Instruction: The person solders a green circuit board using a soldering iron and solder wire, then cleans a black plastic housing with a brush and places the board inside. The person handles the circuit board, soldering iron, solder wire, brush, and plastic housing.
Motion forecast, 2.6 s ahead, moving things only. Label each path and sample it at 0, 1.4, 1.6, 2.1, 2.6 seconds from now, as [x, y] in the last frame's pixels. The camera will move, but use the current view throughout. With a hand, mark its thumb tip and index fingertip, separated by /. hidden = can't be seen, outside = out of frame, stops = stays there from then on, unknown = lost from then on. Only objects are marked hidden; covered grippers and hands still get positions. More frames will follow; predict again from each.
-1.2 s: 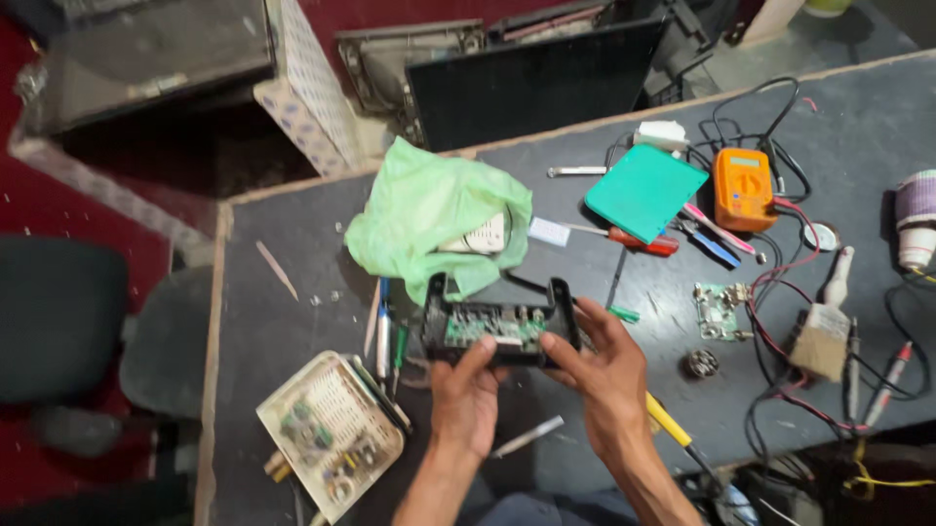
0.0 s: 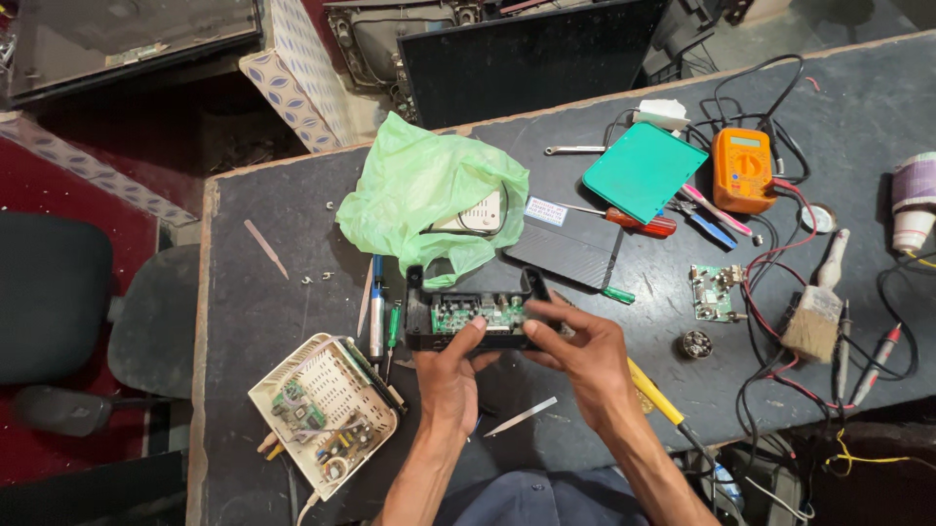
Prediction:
left hand: [477, 324]/[465, 303] [474, 336]/[479, 330] [461, 330]/[466, 325] [465, 346]/[472, 328] [465, 416]/[465, 398]
right hand: [536, 323]/[533, 300] [528, 349]/[546, 318] [517, 338]/[532, 315] [510, 349]/[534, 317] [532, 388]/[533, 364]

